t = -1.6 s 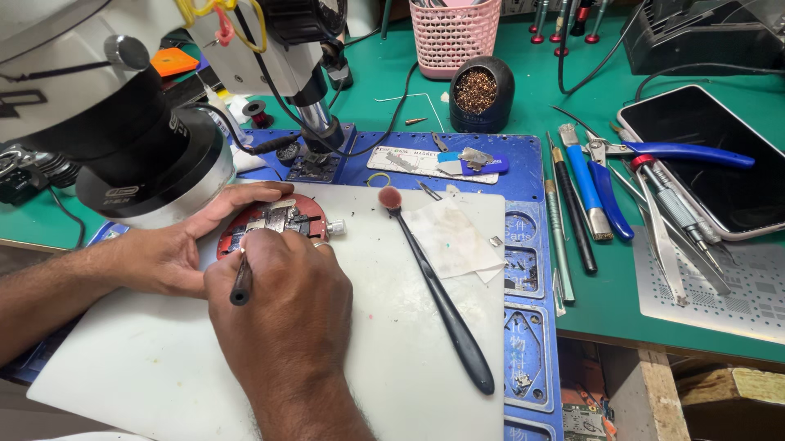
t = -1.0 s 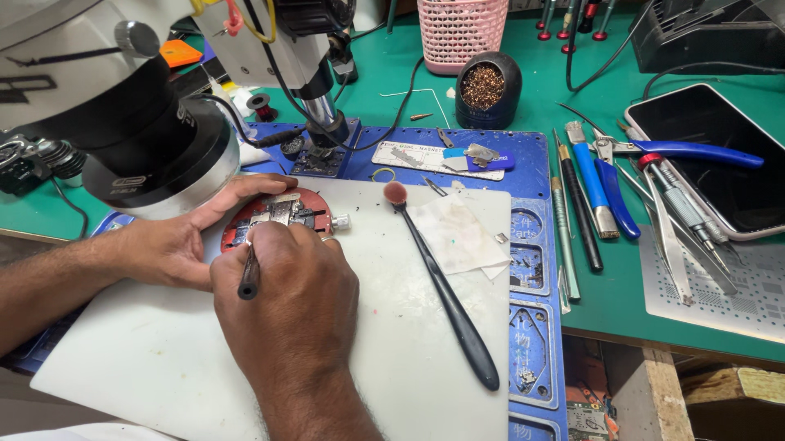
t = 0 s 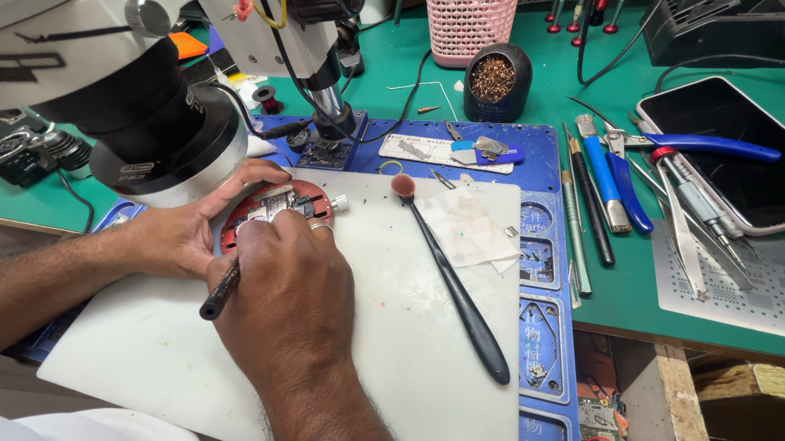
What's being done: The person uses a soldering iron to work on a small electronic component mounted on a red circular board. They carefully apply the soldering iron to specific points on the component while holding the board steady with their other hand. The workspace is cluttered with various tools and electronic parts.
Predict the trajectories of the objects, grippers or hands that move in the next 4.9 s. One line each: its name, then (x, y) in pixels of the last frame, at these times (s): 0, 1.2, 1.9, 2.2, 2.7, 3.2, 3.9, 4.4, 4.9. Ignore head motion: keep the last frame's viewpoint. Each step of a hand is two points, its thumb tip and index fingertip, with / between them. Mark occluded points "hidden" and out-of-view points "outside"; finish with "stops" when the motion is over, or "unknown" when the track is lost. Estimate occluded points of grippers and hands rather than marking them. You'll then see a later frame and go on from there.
black-handled soldering tool: (223, 289) (232, 285) (232, 290) (230, 287) (233, 286) (236, 282) (239, 279) (241, 268) (240, 268)
left hand: (237, 288)/(282, 178) (243, 289)/(285, 178) (252, 285)/(284, 179) (251, 285)/(289, 177) (248, 285)/(289, 177) (256, 282)/(284, 178) (257, 284)/(288, 179) (250, 284)/(292, 178) (245, 286)/(288, 172)
right hand: (231, 257)/(255, 252) (234, 253)/(260, 245) (235, 256)/(260, 253) (236, 252)/(261, 249) (233, 255)/(260, 243) (237, 255)/(262, 239) (238, 251)/(261, 241) (236, 251)/(263, 231) (232, 249)/(260, 229)

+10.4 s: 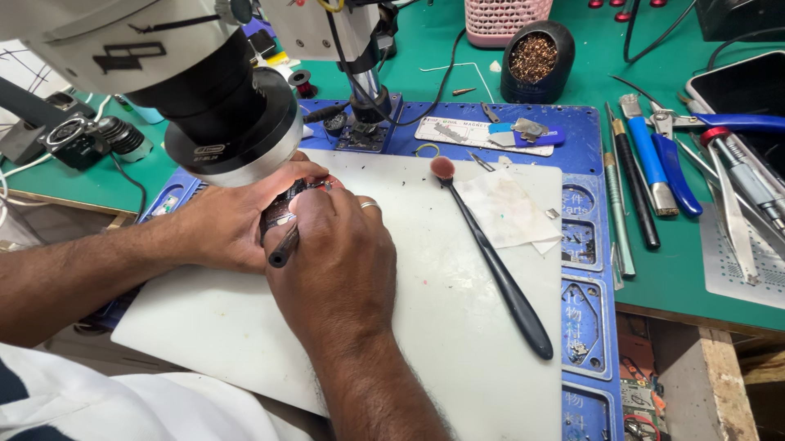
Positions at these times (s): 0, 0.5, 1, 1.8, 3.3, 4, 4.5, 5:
black-handled soldering tool: (286, 245) (291, 243) (291, 245) (289, 248) (280, 259) (280, 255) (287, 260) (281, 262)
left hand: (299, 264)/(324, 174) (303, 265)/(324, 178) (301, 264)/(322, 178) (301, 266)/(323, 178) (299, 251)/(322, 174) (292, 243)/(316, 168) (301, 249)/(328, 173) (288, 246)/(324, 168)

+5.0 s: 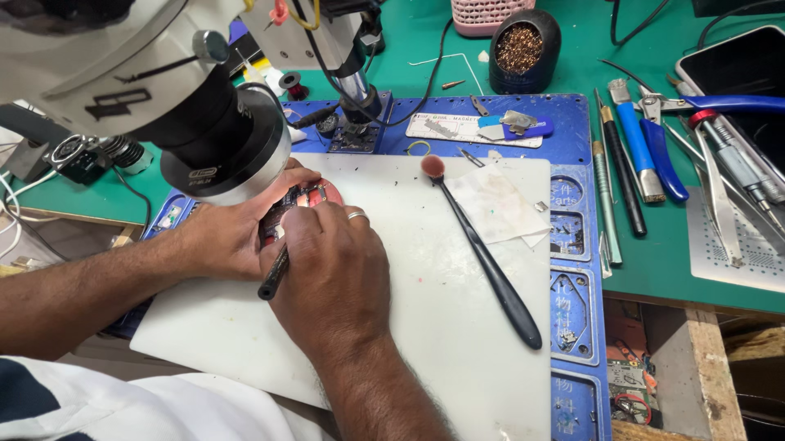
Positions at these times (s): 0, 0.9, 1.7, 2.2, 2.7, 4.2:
black-handled soldering tool: (276, 272) (277, 270) (275, 272) (278, 273) (278, 273) (290, 259)
left hand: (285, 253)/(314, 174) (296, 255)/(313, 174) (289, 258)/(315, 173) (294, 271)/(319, 174) (290, 264)/(319, 172) (298, 271)/(319, 173)
right hand: (283, 246)/(299, 237) (282, 242)/(298, 231) (283, 243)/(298, 234) (284, 243)/(299, 228) (283, 242)/(300, 232) (285, 238)/(304, 222)

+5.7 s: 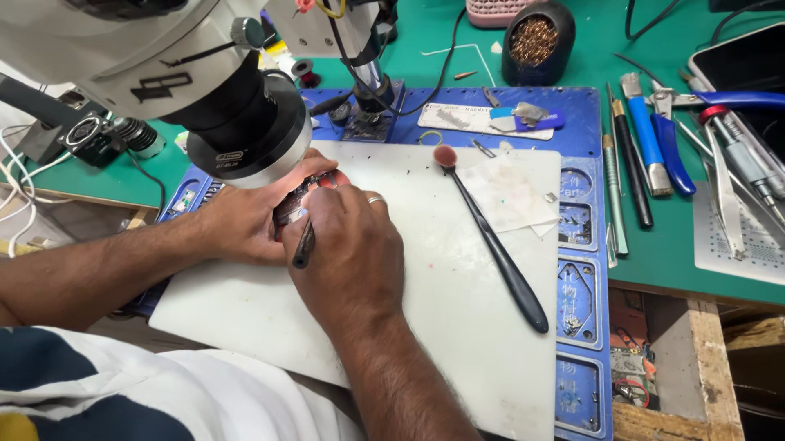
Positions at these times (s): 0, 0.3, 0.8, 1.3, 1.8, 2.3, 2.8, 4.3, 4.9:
left hand: (308, 255)/(329, 162) (309, 260)/(331, 165) (307, 256)/(327, 163) (307, 260)/(327, 164) (306, 260)/(328, 170) (308, 263)/(330, 168) (307, 261)/(329, 167) (306, 261)/(326, 165) (287, 272)/(323, 162)

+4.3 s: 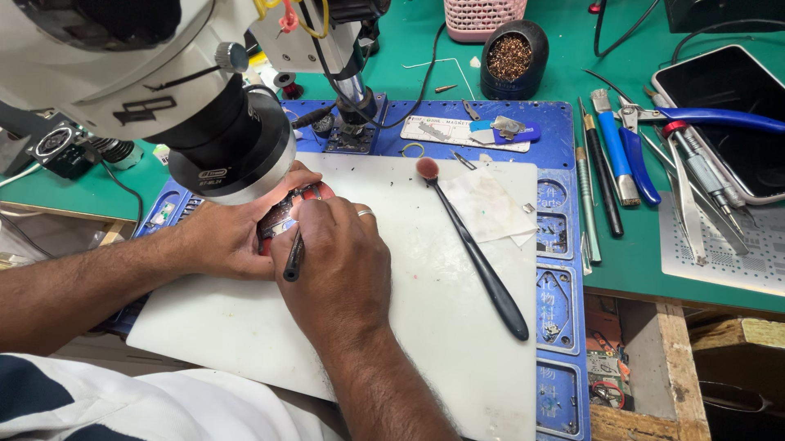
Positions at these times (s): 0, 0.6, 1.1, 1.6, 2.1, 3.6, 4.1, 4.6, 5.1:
left hand: (292, 270)/(312, 174) (274, 281)/(309, 171) (285, 291)/(312, 180) (286, 289)/(315, 179) (286, 291)/(314, 179) (283, 289)/(316, 179) stops

